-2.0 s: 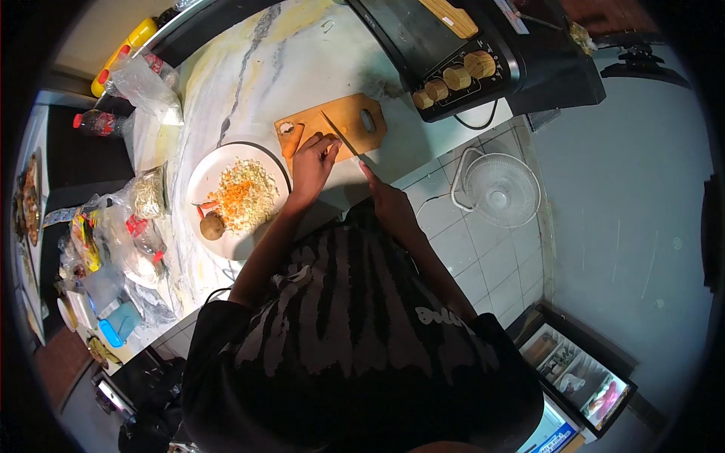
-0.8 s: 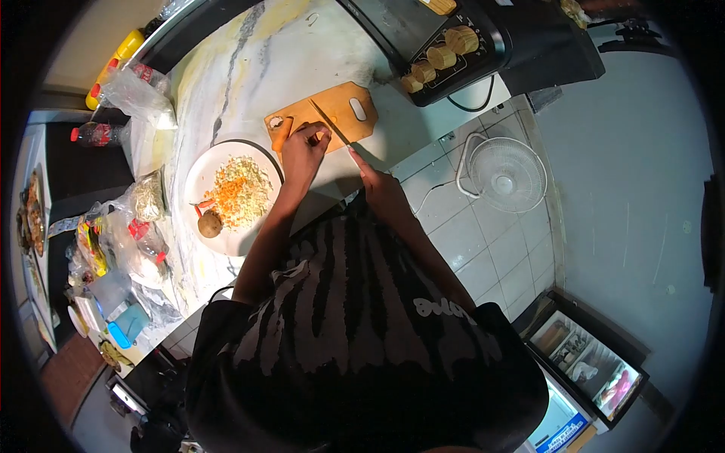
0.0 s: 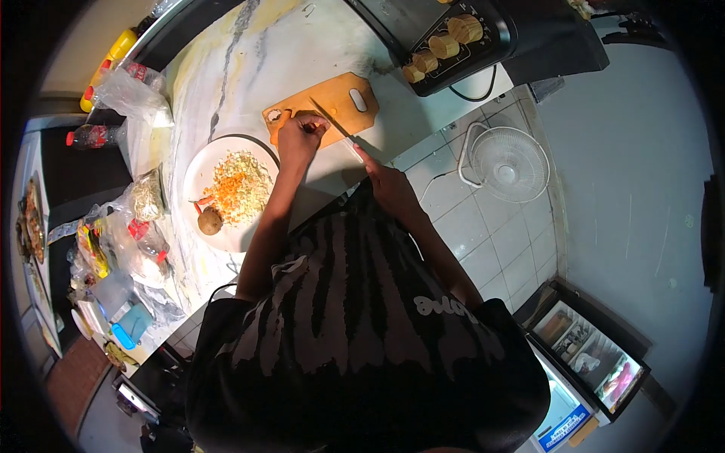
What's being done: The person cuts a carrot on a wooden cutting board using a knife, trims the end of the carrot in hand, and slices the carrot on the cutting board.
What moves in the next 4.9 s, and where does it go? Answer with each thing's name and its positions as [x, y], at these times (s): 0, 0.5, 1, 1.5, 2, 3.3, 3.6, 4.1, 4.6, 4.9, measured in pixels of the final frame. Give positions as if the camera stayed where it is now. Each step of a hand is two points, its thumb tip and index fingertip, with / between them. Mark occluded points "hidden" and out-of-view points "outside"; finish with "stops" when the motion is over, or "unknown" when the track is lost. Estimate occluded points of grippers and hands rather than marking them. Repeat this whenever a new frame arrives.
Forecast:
kitchen knife: [350, 138] [349, 141] [347, 140] [347, 140] [357, 137] [358, 137] [356, 141] [351, 141] [359, 147] [365, 155]
right hand: [370, 167]/[357, 144] [368, 169]/[358, 146] [367, 165]/[358, 143] [367, 169]/[356, 145] [371, 162]/[364, 141] [373, 162]/[366, 140] [371, 166]/[364, 146] [370, 171]/[360, 146] [374, 173]/[364, 150] [383, 178]/[374, 156]

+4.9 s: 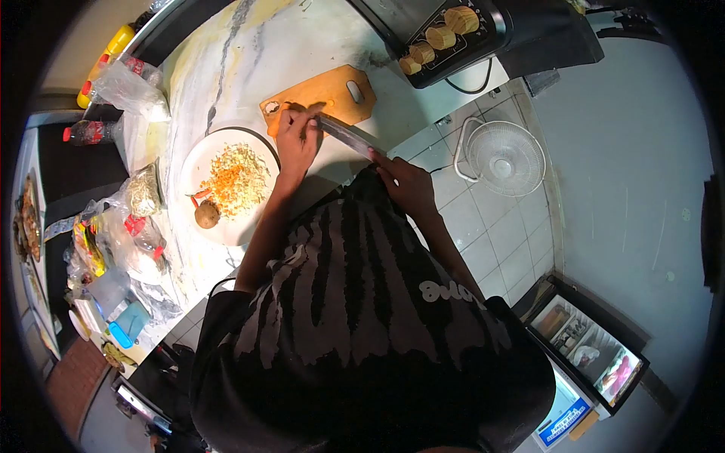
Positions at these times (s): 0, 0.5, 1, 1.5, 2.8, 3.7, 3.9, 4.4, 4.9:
kitchen knife: [362, 146] [386, 152] [374, 154] [370, 159] [368, 157] [317, 179] [300, 177] [308, 228] [351, 246]
small bunch of carrot strips: [321, 116] [325, 114] [324, 115] [327, 120] [316, 125] [225, 182] hidden hidden hidden
left hand: [312, 119]/[320, 105] [310, 122]/[312, 97] [320, 123]/[321, 98] [323, 120]/[329, 102] [313, 124]/[313, 121] [271, 181]/[237, 161] [250, 182]/[238, 179] [275, 204]/[298, 213] [324, 224]/[345, 230]
right hand: [381, 168]/[371, 146] [410, 167]/[408, 167] [394, 165]/[394, 168] [385, 172]/[384, 172] [384, 166]/[387, 176] [338, 175]/[354, 184] [321, 181]/[331, 189] [418, 341]/[401, 330] [523, 438]/[530, 434]

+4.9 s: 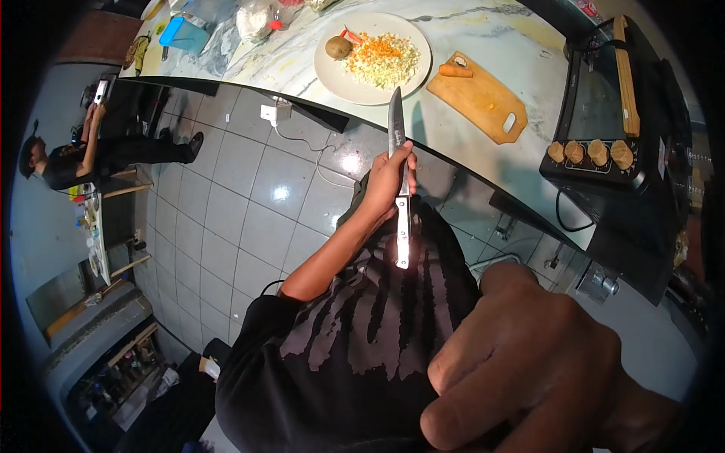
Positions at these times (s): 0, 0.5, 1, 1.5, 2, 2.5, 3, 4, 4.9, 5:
kitchen knife: [400, 176] [414, 161] [435, 87] [458, 74] [470, 75] [468, 74] [495, 139] [483, 135] [477, 126] [477, 126]
long carrot piece: [455, 71] [455, 71] [455, 71] [455, 71] [455, 71] [455, 71] [455, 71] [486, 91] stops
left hand: [409, 139]/[412, 161] [428, 124]/[429, 148] [445, 54]/[449, 80] [473, 47]/[473, 69] [486, 54]/[485, 72] [484, 54]/[481, 72] [491, 92]/[507, 97] [487, 101]/[490, 96] stops
right hand: outside outside [448, 103]/[463, 88] unknown

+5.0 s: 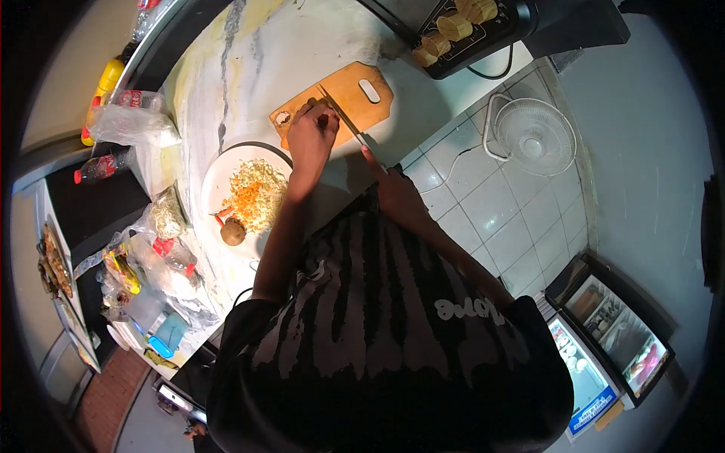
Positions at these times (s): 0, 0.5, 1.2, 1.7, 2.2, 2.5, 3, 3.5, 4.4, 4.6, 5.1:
kitchen knife: [358, 136] [358, 133] [358, 137] [358, 135] [358, 138] [355, 135] [356, 139] [353, 136] [356, 134] [367, 129] [383, 115]
long carrot piece: [319, 108] [322, 107] [320, 109] [322, 106] [321, 107] [321, 106] [319, 108] [319, 109] [318, 109] [318, 109] [296, 111]
left hand: [334, 112]/[331, 114] [335, 112]/[330, 113] [335, 109]/[331, 108] [333, 110]/[331, 108] [332, 111]/[329, 109] [331, 111]/[329, 109] [331, 111]/[328, 108] [332, 111]/[328, 109] [331, 110]/[327, 108] [330, 109]/[327, 108] [312, 109]/[309, 95]
right hand: [382, 184]/[367, 143] [379, 177]/[368, 139] [377, 179]/[368, 140] [376, 177]/[365, 139] [375, 178]/[365, 140] [378, 177]/[365, 140] [373, 177]/[364, 140] [374, 177]/[362, 139] [374, 170]/[362, 136] [381, 157]/[379, 129] [412, 126]/[405, 111]

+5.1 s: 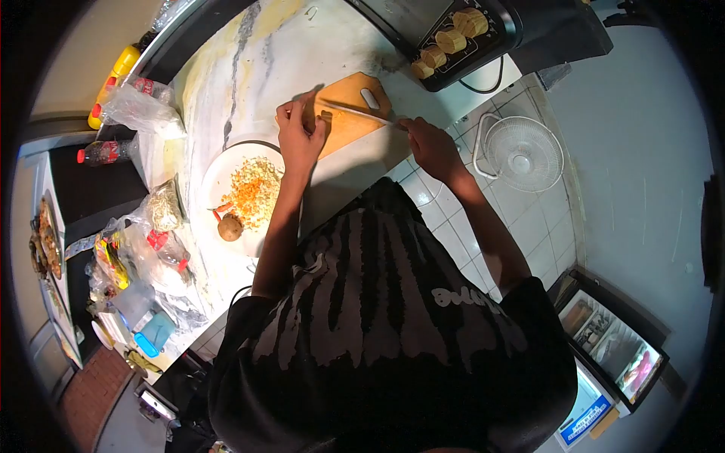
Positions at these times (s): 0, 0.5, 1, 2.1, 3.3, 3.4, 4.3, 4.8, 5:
kitchen knife: [383, 121] [374, 107] [365, 106] [366, 109] [376, 130] [379, 130] [378, 131] [376, 130] [372, 136]
long carrot piece: [304, 111] hidden hidden hidden [275, 135] stops
left hand: [318, 110]/[316, 97] [317, 118]/[316, 111] [314, 121]/[314, 114] [313, 120]/[313, 113] [332, 137]/[332, 125] [335, 136]/[335, 124] [355, 144]/[347, 114] [333, 123]/[328, 96] [335, 122]/[335, 98]
right hand: [409, 132]/[403, 118] [393, 108]/[383, 97] [392, 104]/[378, 94] [390, 105]/[377, 97] [395, 139]/[378, 124] [398, 138]/[380, 123] [390, 142]/[385, 127] [393, 142]/[388, 121] [388, 151]/[382, 130]

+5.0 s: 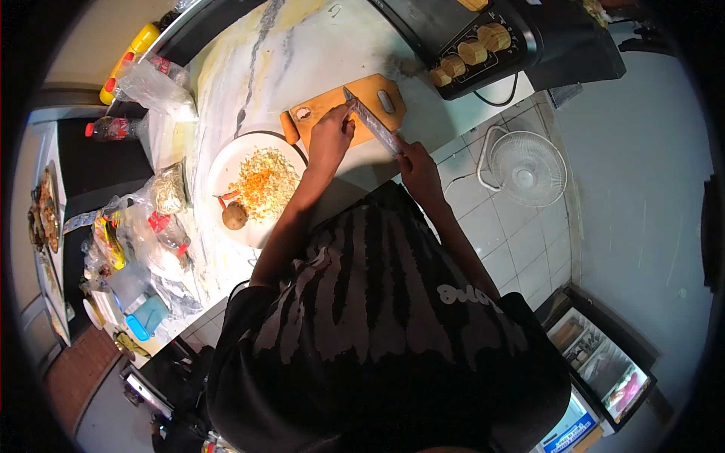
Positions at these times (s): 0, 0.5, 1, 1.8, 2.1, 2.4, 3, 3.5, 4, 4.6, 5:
kitchen knife: [385, 138] [366, 150] [316, 185] [399, 136] [382, 121] [368, 125] [361, 128] [359, 128] stops
long carrot piece: [289, 127] [289, 127] [289, 127] [284, 119] [302, 111] [310, 102] [322, 112] stops
left hand: [350, 121]/[353, 97] [330, 124]/[332, 107] [310, 202]/[280, 177] [291, 119]/[284, 114] [301, 112]/[294, 103] [314, 100]/[306, 93] [325, 110]/[320, 104] stops
right hand: [399, 154]/[395, 133] [380, 160]/[374, 138] [330, 185]/[315, 171] [406, 154]/[401, 136] [394, 141]/[382, 119] [385, 137]/[370, 117] [383, 148]/[366, 128] [378, 152]/[366, 126] [380, 154]/[367, 126] [380, 155]/[366, 123] [374, 159]/[362, 127]

